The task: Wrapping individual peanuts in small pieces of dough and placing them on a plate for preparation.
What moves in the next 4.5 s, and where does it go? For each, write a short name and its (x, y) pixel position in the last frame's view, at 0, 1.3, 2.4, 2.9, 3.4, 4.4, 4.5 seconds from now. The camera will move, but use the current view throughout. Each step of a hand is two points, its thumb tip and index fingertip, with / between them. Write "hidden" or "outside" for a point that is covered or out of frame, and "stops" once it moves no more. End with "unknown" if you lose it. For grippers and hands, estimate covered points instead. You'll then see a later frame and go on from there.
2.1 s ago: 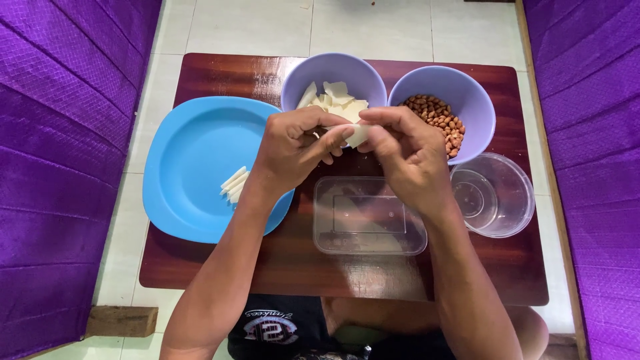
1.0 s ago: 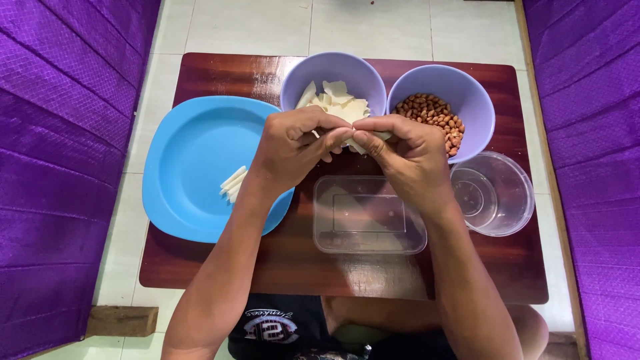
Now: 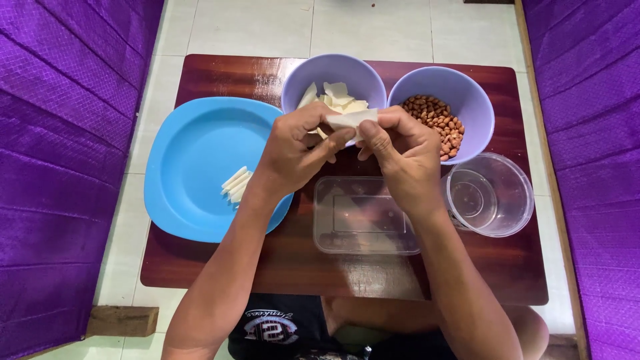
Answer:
small square white dough wrapper: (352, 122) (352, 131) (354, 139) (348, 142) (344, 148) (349, 137) (347, 142)
left hand: (349, 132)/(349, 123) (341, 128)/(346, 117) (340, 133)/(346, 121) (342, 132)/(346, 129) (342, 134)/(341, 134) (343, 127)/(346, 115) (343, 124)/(349, 119)
right hand: (363, 122)/(359, 126) (364, 122)/(362, 118) (353, 133)/(355, 123) (350, 133)/(352, 127) (345, 138)/(347, 135) (358, 129)/(357, 122) (356, 132)/(358, 125)

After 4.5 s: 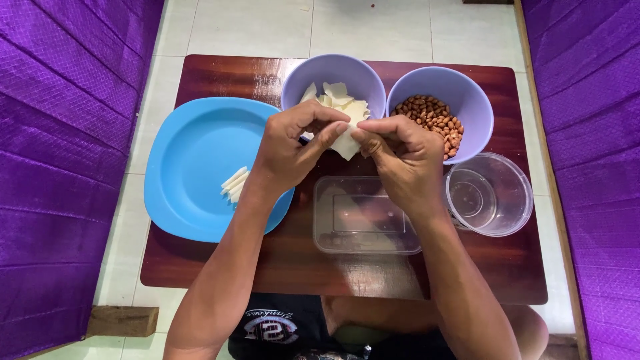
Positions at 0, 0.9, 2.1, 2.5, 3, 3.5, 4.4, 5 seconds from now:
small square white dough wrapper: (346, 141) (349, 133) (348, 132) (350, 124) (349, 125) (358, 116) (353, 132) (351, 138)
left hand: (342, 123)/(349, 119) (340, 123)/(349, 116) (338, 125)/(345, 123) (340, 124)/(341, 127) (340, 118)/(335, 125) (333, 115)/(335, 120) (342, 126)/(348, 129) (341, 124)/(345, 130)
right hand: (355, 131)/(357, 125) (350, 136)/(354, 117) (361, 124)/(361, 123) (369, 120)/(362, 127) (358, 126)/(361, 124) (377, 114)/(371, 117) (352, 132)/(354, 122) (360, 126)/(356, 126)

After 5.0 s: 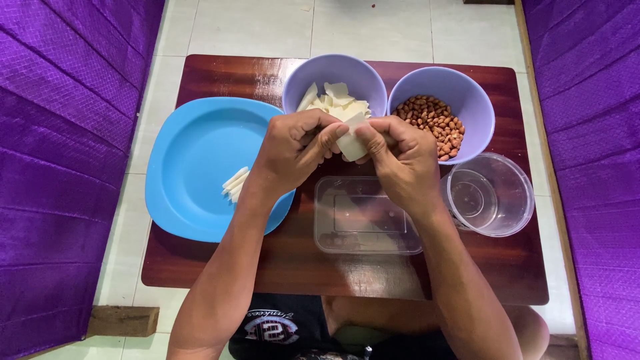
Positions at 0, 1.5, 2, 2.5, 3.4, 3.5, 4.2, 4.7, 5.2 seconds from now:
small square white dough wrapper: (352, 138) (339, 137) (340, 125) (343, 127) (341, 128) (339, 129) (343, 128) (336, 128) (337, 128)
left hand: (342, 124)/(346, 130) (339, 122)/(344, 119) (343, 126)/(342, 121) (339, 127)/(344, 131) (334, 128)/(338, 125) (335, 128)/(337, 127) (338, 125)/(343, 127) (339, 134)/(334, 136) (337, 132)/(335, 131)

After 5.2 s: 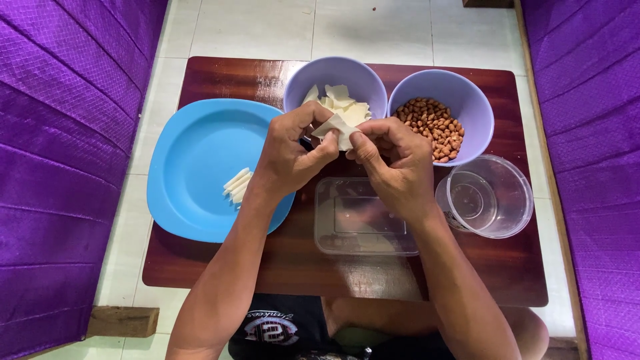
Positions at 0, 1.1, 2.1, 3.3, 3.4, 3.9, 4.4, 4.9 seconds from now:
small square white dough wrapper: (339, 130) (348, 133) (344, 149) (347, 141) (349, 140) (347, 145) (348, 152) (342, 155)
left hand: (339, 134)/(336, 132) (342, 129)/(345, 126) (338, 125)/(351, 100) (338, 125)/(349, 104) (343, 126)/(347, 135) (340, 122)/(332, 146) (346, 127)/(339, 151) (342, 125)/(337, 144)
right hand: (355, 133)/(352, 131) (359, 130)/(357, 126) (353, 143)/(361, 127) (363, 132)/(369, 117) (362, 133)/(371, 116) (367, 131)/(370, 113) (362, 133)/(360, 118) (355, 141)/(363, 110)

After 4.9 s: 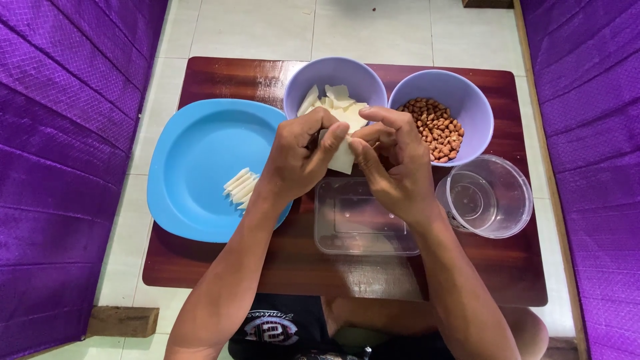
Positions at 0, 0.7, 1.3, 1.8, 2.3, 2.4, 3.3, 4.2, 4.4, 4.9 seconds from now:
small square white dough wrapper: (343, 155) (346, 146) (348, 146) (354, 143) (352, 142) (358, 138) (373, 192) (375, 216) (375, 208) (373, 204)
left hand: (343, 124)/(338, 144) (346, 126)/(339, 140) (345, 119)/(344, 140) (343, 124)/(332, 151) (348, 125)/(334, 150) (349, 125)/(338, 150) (344, 120)/(335, 151) (384, 190)/(379, 195) (371, 195)/(370, 192) (364, 214)/(362, 205)
right hand: (356, 141)/(364, 110) (362, 137)/(375, 105) (362, 131)/(372, 102) (374, 129)/(381, 105) (365, 130)/(376, 103) (374, 123)/(385, 102) (370, 169)/(370, 170) (384, 216)/(382, 209) (383, 213)/(382, 206) (378, 213)/(378, 208)

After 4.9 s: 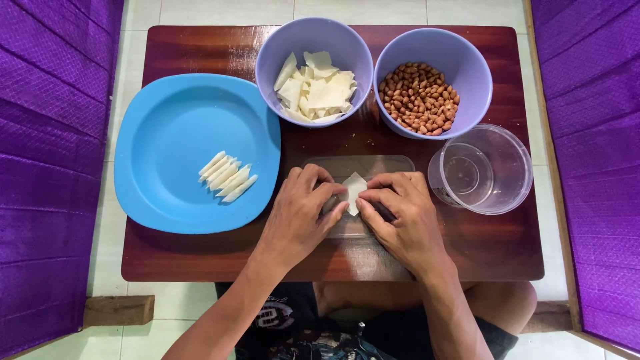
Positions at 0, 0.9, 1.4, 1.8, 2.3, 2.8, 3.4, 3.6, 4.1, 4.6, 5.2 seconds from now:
small square white dough wrapper: (353, 193) (357, 212) stops
left hand: (345, 203)/(342, 194) (385, 135)/(408, 113) (381, 134)/(408, 109) (381, 132)/(402, 110) (379, 132)/(408, 98) (368, 127)/(390, 74) (372, 134)/(388, 83) (375, 138)/(394, 88) (373, 130)/(389, 86) (370, 129)/(396, 88) (372, 132)/(401, 90)
right hand: (359, 202)/(359, 197) (423, 109)/(419, 104) (418, 113)/(417, 108) (407, 115)/(405, 111) (425, 105)/(424, 104) (408, 104)/(408, 90) (410, 137)/(423, 89) (414, 119)/(409, 96) (436, 108)/(424, 89) (432, 109)/(427, 104) (426, 120)/(425, 118)

